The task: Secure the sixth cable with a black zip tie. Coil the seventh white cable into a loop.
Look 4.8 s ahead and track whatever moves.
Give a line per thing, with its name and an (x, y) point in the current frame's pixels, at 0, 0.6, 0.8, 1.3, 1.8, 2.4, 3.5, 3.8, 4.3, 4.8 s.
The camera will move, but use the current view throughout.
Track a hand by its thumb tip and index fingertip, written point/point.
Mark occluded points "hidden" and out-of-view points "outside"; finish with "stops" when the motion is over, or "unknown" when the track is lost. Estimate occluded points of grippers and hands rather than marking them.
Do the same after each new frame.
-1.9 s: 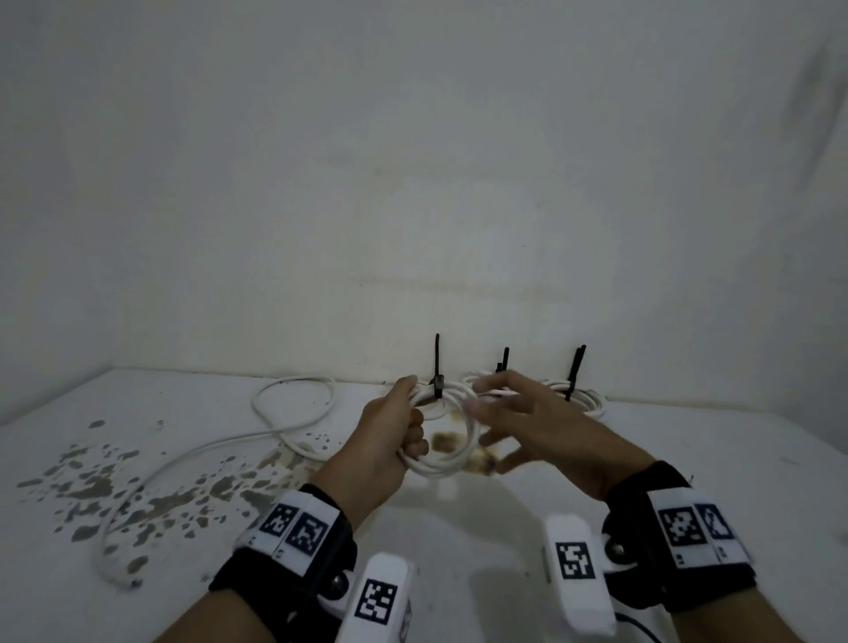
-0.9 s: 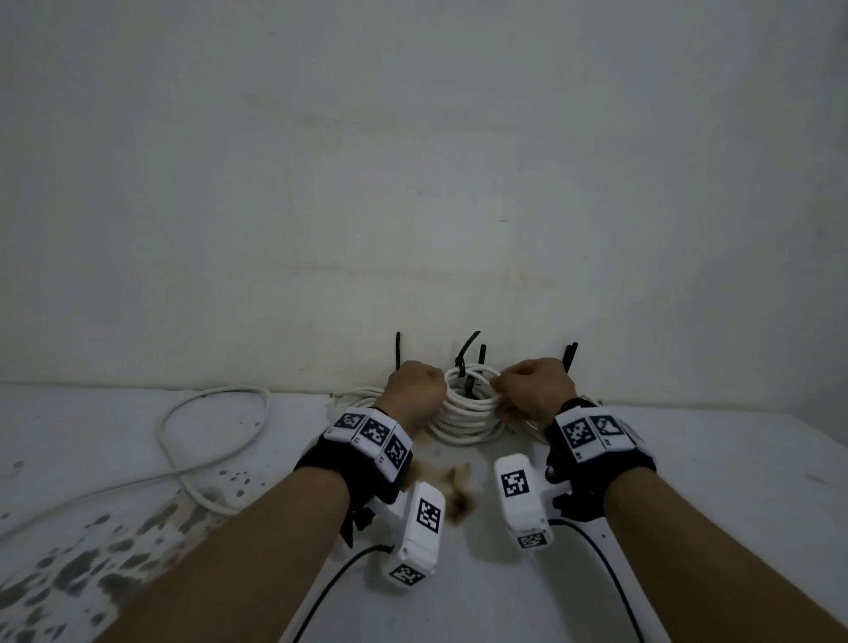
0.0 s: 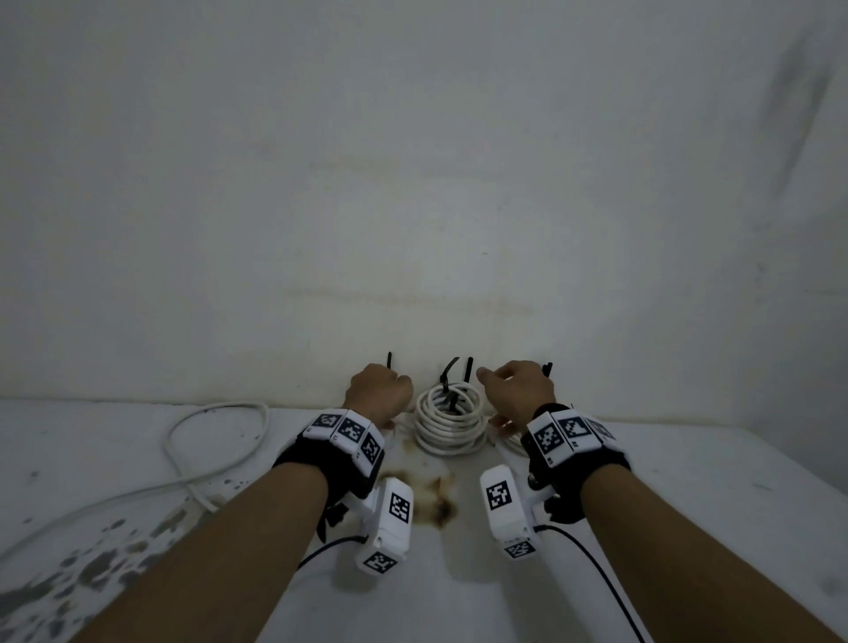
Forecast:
white cable: (183, 481) (183, 481) (183, 481) (145, 498) (122, 490) (180, 445) (287, 541) (298, 483) (290, 415) (284, 419)
left hand: (400, 381)/(401, 400) (170, 477)/(177, 464) (32, 594)/(69, 542) outside (16, 534)/(20, 539) (96, 297)/(146, 295) (310, 469)/(279, 475) (330, 450)/(269, 455) (242, 355)/(190, 408) (241, 357)/(189, 413)
right hand: (479, 369)/(488, 389) (221, 508)/(246, 497) (134, 611)/(148, 562) (206, 519)/(204, 499) (175, 547)/(205, 545) (248, 500)/(205, 561) (302, 432)/(290, 428) (419, 368)/(412, 373) (420, 376)/(414, 395) (357, 377)/(384, 346)

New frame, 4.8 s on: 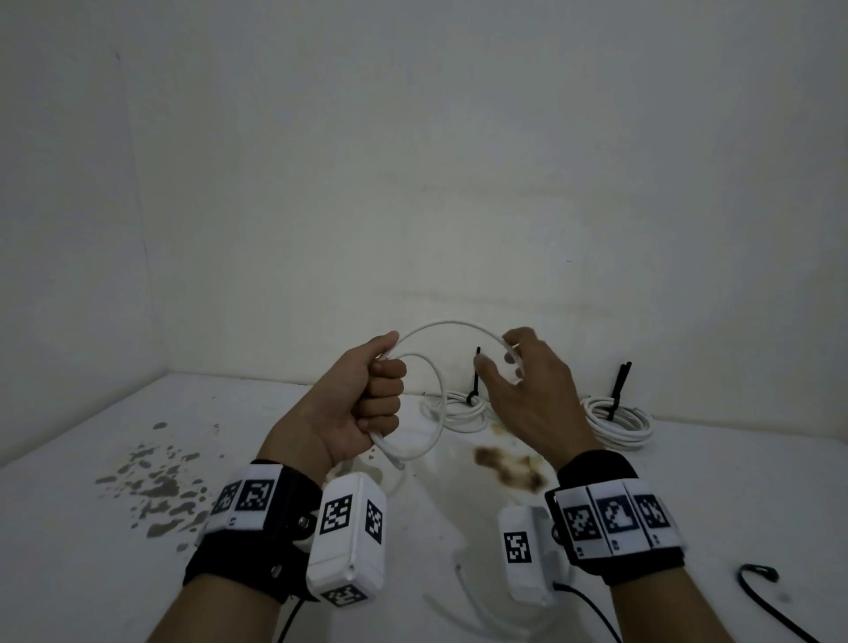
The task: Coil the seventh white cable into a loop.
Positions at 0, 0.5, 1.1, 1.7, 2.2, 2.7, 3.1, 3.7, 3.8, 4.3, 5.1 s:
white cable: (421, 387) (428, 408) (426, 409) (425, 413) (421, 410) (350, 355) (341, 370) (412, 406) (409, 423) (425, 420) (441, 435)
left hand: (396, 336)/(370, 372) (420, 348)/(390, 381) (429, 360)/(408, 386) (430, 360)/(404, 389) (420, 353)/(392, 382) (289, 334)/(275, 358) (283, 332)/(280, 353) (430, 350)/(425, 388) (434, 355)/(428, 394) (444, 358)/(399, 394) (454, 366)/(419, 407)
right hand: (480, 356)/(497, 334) (470, 344)/(482, 356) (500, 336)/(508, 363) (511, 328)/(518, 358) (505, 329)/(514, 359) (462, 422)/(454, 435) (430, 440)/(417, 439) (423, 397)/(432, 429) (423, 389)/(436, 415) (481, 366)/(481, 397) (513, 321)/(506, 350)

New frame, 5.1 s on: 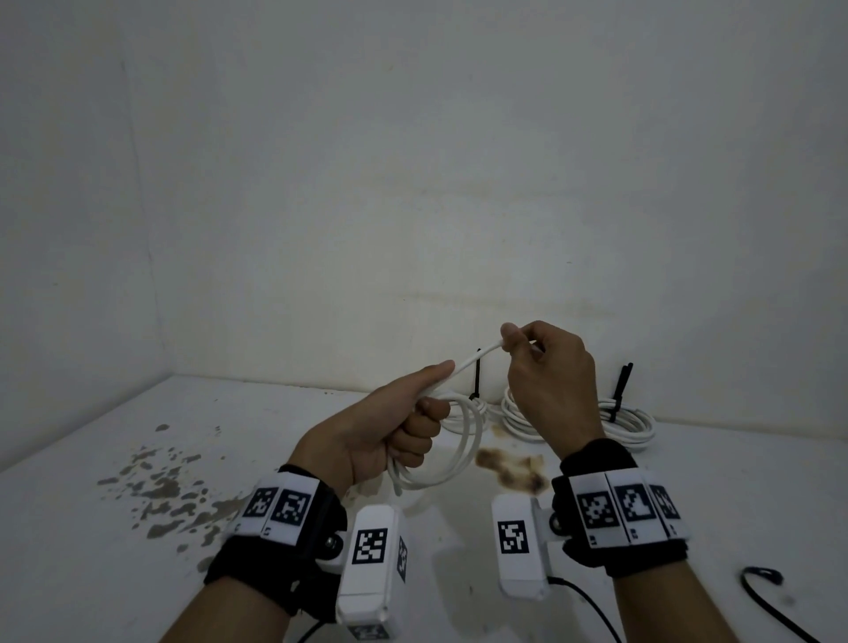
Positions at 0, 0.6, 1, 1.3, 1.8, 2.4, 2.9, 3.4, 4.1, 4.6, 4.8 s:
white cable: (440, 435) (420, 410) (401, 394) (412, 406) (390, 401) (408, 403) (420, 409) (387, 380) (347, 372) (377, 379) (375, 371)
left hand: (453, 366)/(418, 406) (417, 347)/(382, 383) (380, 329)/(357, 371) (408, 360)/(394, 380) (383, 350)/(373, 370) (414, 356)/(410, 386) (421, 352)/(416, 389) (353, 325)/(336, 362) (309, 335)/(301, 364) (352, 327)/(351, 351) (366, 322)/(382, 342)
right hand: (513, 321)/(505, 350) (490, 329)/(484, 357) (478, 365)/(464, 374) (426, 368)/(435, 376) (436, 375)/(442, 397) (440, 339)/(442, 362) (450, 334)/(451, 357) (475, 394)/(474, 426) (451, 418)/(458, 419) (374, 395)/(385, 418) (372, 401)/(375, 390)

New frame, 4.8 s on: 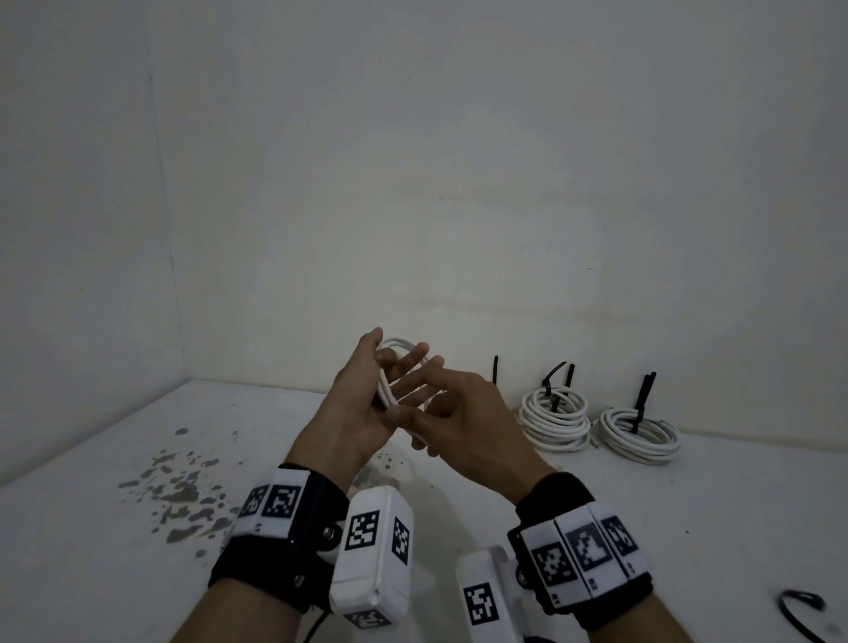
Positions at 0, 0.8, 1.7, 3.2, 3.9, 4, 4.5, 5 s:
white cable: (394, 378) (397, 384) (401, 384) (402, 386) (388, 369) (385, 361) (394, 369) (402, 368)
left hand: (385, 328)/(400, 349) (381, 337)/(394, 353) (389, 333)/(402, 351) (398, 336)/(408, 349) (355, 317)/(349, 328) (353, 314)/(349, 327) (368, 323)/(372, 333) (388, 326)/(390, 345)
right hand: (391, 409)/(394, 398) (399, 383)/(402, 394) (409, 395)/(416, 414) (416, 394)/(413, 387) (399, 415)/(407, 423) (397, 400)/(418, 417) (398, 376)/(426, 409) (371, 402)/(407, 418)

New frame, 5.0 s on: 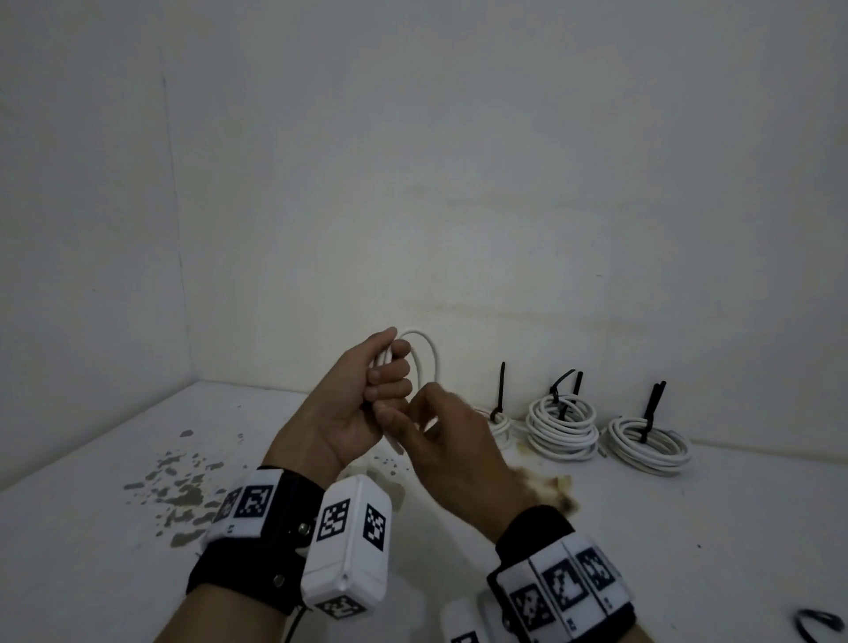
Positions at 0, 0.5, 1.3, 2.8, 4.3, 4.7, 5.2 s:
white cable: (411, 374) (437, 426) (455, 439) (462, 421) (450, 450) (481, 414) (471, 406)
left hand: (397, 330)/(399, 350) (429, 357)/(421, 381) (441, 370)/(439, 398) (469, 366)/(449, 387) (454, 371)/(462, 418) (495, 359)/(459, 401) (454, 330)/(436, 378)
right hand: (380, 408)/(416, 424) (453, 368)/(490, 393) (466, 355)/(447, 393) (507, 356)/(503, 372) (457, 362)/(455, 411) (525, 323)/(511, 384) (493, 355)/(487, 394)

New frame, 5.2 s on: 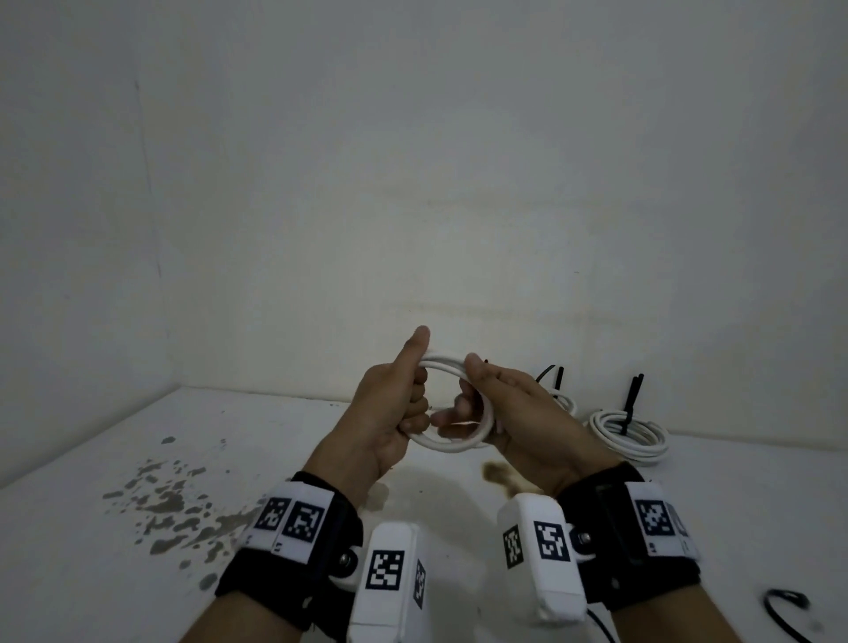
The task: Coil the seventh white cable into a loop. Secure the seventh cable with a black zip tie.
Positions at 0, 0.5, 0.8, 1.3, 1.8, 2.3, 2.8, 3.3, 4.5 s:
white cable: (448, 403) (456, 405) (456, 417) (521, 467) (649, 500) (629, 501) (495, 459) (428, 424) (421, 430)
black zip tie: (778, 613) (778, 613) (778, 613) (824, 639) outside (838, 550) (589, 439) (446, 382) (426, 374)
left hand: (430, 330)/(412, 377) (437, 336)/(419, 390) (441, 365)/(453, 404) (517, 399)/(522, 440) (647, 433)/(657, 475) (628, 435)/(634, 475) (490, 398)/(482, 433) (407, 380)/(403, 409) (419, 371)/(417, 385)
right hand: (468, 353)/(463, 391) (490, 339)/(482, 379) (497, 369)/(490, 398) (560, 402)/(536, 456) (748, 595)/(792, 593) (729, 469)/(733, 496) (545, 426)/(551, 438) (452, 393)/(447, 394) (427, 389)/(427, 391)

